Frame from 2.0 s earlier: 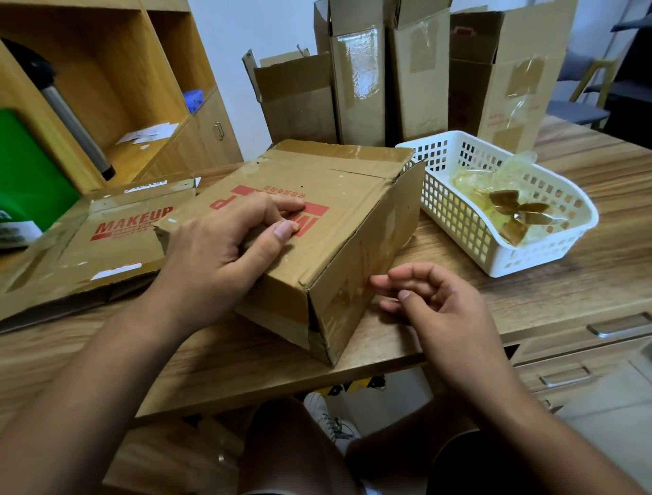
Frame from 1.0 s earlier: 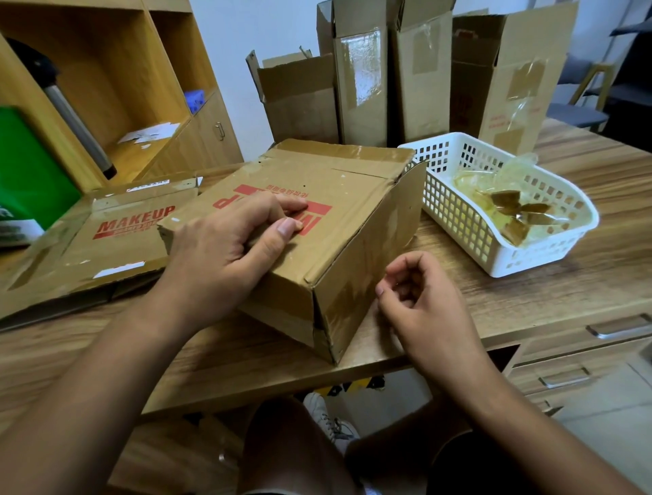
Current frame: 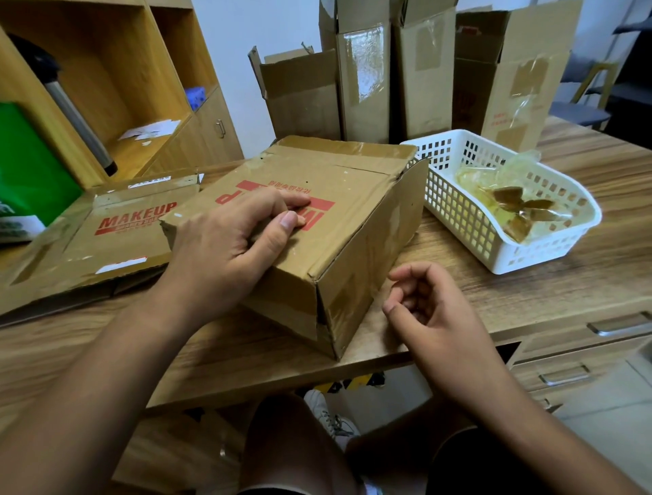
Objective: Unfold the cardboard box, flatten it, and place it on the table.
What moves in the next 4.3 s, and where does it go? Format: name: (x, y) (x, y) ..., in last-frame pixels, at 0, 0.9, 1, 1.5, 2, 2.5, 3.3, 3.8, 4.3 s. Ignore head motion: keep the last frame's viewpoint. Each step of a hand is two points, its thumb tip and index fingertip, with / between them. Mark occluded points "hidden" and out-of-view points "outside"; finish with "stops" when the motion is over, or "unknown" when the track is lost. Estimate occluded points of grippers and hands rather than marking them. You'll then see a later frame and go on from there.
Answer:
cardboard box with red MAKEUP print: (314, 227) (310, 222) (308, 222) (305, 223) (285, 223) (264, 215) (262, 217) (264, 218) (268, 216)
strip of clear brownish packing tape: (379, 291) (370, 320) (364, 318) (357, 331) (361, 300) (375, 286) (357, 311) (358, 301) (320, 319)
left hand: (288, 210)/(299, 222) (292, 202)/(303, 217) (295, 201)/(303, 216) (300, 196)/(300, 211) (316, 210)/(302, 209) (324, 250)/(346, 191) (336, 237)/(332, 179) (315, 246)/(329, 183) (317, 241)/(312, 193)
right hand: (380, 302)/(387, 279) (375, 336)/(390, 334) (365, 334)/(386, 331) (379, 352)/(386, 352) (362, 311)/(360, 277) (377, 283)/(370, 281) (352, 329)/(371, 324) (364, 313)/(383, 325) (361, 330)/(374, 332)

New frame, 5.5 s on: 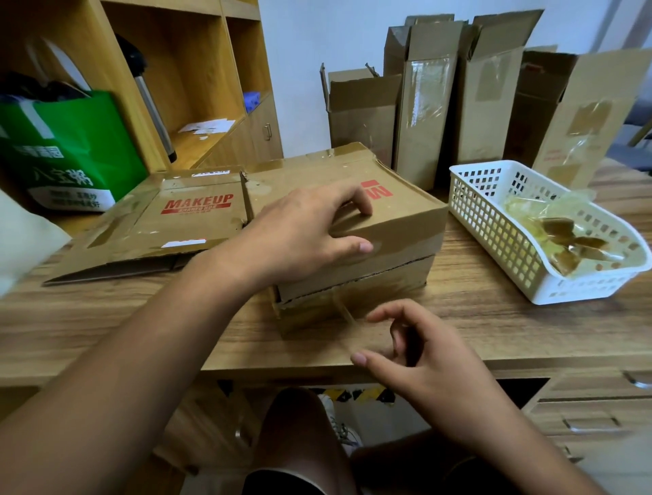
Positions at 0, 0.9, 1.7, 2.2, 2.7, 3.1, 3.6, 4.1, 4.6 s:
cardboard box with red MAKEUP print: (341, 223) (345, 224) (345, 226) (346, 227) (338, 227) (330, 229) (323, 228) (318, 230) (315, 230)
strip of clear brownish packing tape: (354, 325) (363, 332) (359, 335) (376, 328) (378, 328) (382, 338) (394, 318) (382, 329) (416, 346)
left hand: (375, 243)/(374, 208) (376, 242)/(374, 214) (402, 255)/(400, 201) (397, 283)/(386, 209) (385, 278)/(386, 205) (409, 275)/(392, 202) (390, 260)/(389, 194) (405, 252)/(392, 187) (385, 258)/(390, 192)
right hand: (356, 359)/(364, 322) (362, 357)/(376, 337) (384, 355)/(373, 347) (379, 352)/(387, 324) (382, 338)/(378, 332) (380, 357)/(382, 352) (402, 333)/(393, 321) (382, 347)/(373, 341) (389, 341)/(391, 339)

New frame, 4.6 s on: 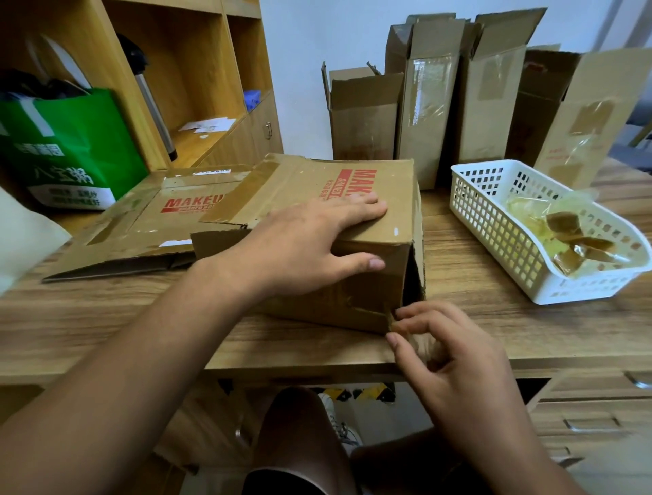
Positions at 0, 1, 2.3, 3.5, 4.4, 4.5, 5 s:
cardboard box with red MAKEUP print: (316, 229) (312, 227) (327, 213) (343, 228) (377, 221) stops
strip of clear brownish packing tape: (418, 345) (410, 301) (580, 251) hidden hidden hidden hidden
left hand: (386, 257)/(392, 191) (391, 258)/(395, 186) (394, 259)/(398, 190) (337, 251)/(357, 220) (336, 293)/(327, 217) (336, 293)/(327, 218) (345, 322)/(327, 216)
right hand: (390, 340)/(392, 338) (400, 327)/(385, 288) (546, 225)/(570, 199) (433, 222)/(411, 190) (431, 280)/(448, 203) (432, 290)/(450, 199) (457, 295)/(444, 207)

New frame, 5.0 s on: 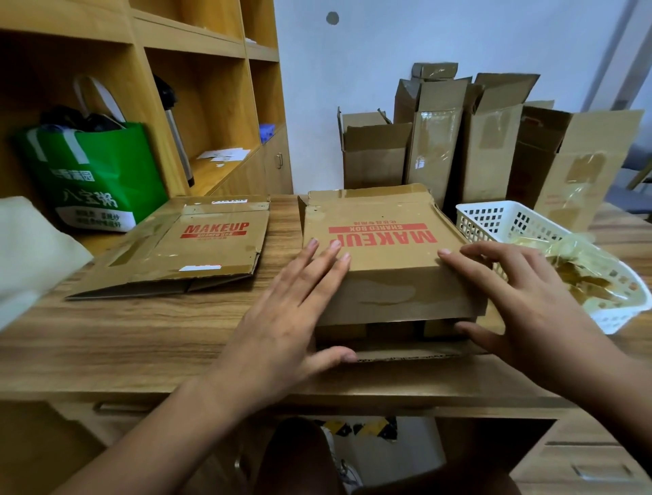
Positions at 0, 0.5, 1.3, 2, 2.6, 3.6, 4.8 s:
cardboard box with red MAKEUP print: (387, 260) (384, 258) (404, 252) (391, 261) (397, 264) (393, 268) (375, 308)
left hand: (357, 354)/(343, 252) (350, 314)/(350, 250) (364, 277)/(371, 250) (356, 275)/(363, 250) (354, 282)/(369, 251) (362, 270)/(367, 250) (323, 316)/(309, 281)
right hand: (463, 331)/(450, 249) (490, 313)/(460, 263) (439, 306)/(490, 263) (460, 313)/(456, 275) (500, 325)/(525, 282) (363, 347)/(346, 305) (431, 324)/(433, 293)

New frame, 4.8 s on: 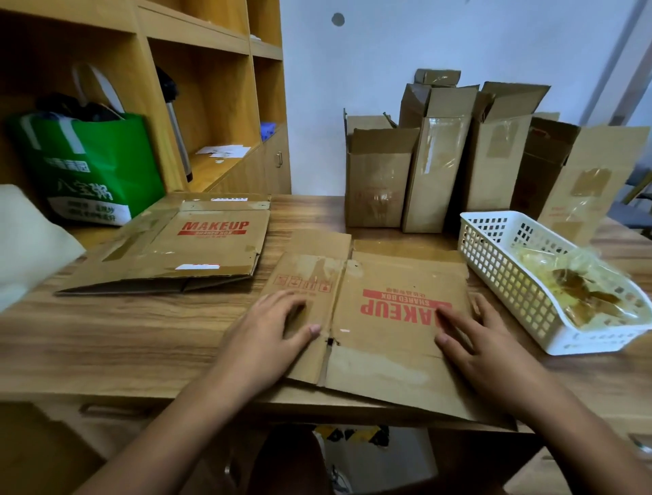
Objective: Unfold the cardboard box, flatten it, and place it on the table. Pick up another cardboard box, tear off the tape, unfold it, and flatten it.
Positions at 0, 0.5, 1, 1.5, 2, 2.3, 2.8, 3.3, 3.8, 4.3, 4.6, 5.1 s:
cardboard box with red MAKEUP print: (379, 316) (384, 313) (319, 247) (193, 229) (201, 249) (200, 252) (195, 254) (200, 252) (183, 234) stops
left hand: (324, 322)/(310, 285) (316, 322)/(304, 279) (236, 268)/(222, 218) (126, 235)/(121, 211) (159, 244)/(142, 244) (159, 243)/(164, 231) (149, 239)/(162, 231) (155, 240)/(164, 232) (237, 246)/(248, 226) (352, 334)/(356, 326) (354, 336)/(356, 331) (351, 349)/(359, 335)
right hand: (434, 334)/(436, 302) (429, 351)/(440, 320) (366, 274)/(380, 243) (238, 222)/(251, 200) (232, 245)/(239, 248) (226, 242)/(234, 229) (225, 249)/(233, 233) (225, 249)/(233, 234) (283, 220)/(275, 201) (425, 288)/(407, 262) (406, 181)/(403, 140) (398, 145)/(380, 140)

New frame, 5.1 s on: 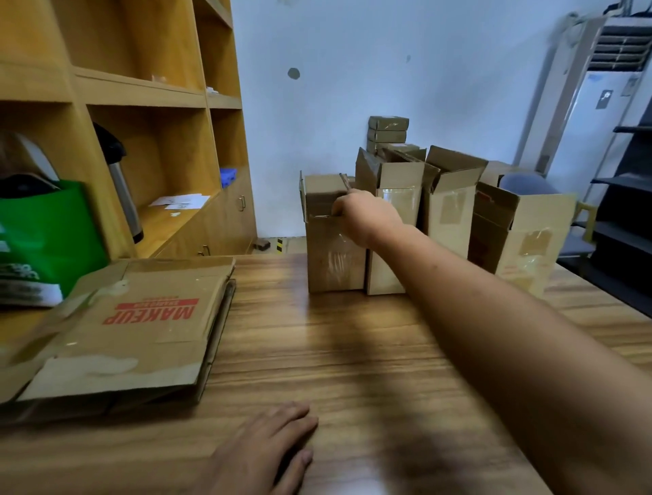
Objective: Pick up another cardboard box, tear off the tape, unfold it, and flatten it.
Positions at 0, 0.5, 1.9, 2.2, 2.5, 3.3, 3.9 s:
cardboard box with orange fragile sticker: (334, 240) (332, 275) (362, 333) (362, 329) (372, 315) (342, 350) (332, 355)
left hand: (318, 470)/(326, 441) (312, 456)/(325, 422) (304, 445)/(311, 391) (307, 450)/(315, 387) (311, 465)/(326, 396) (317, 384)/(338, 338) (316, 403)/(337, 346)
right hand: (354, 217)/(336, 211) (354, 250)/(340, 237) (314, 394)/(443, 312) (309, 391)/(439, 313) (358, 363)/(463, 301) (420, 309)/(389, 341) (421, 358)/(397, 355)

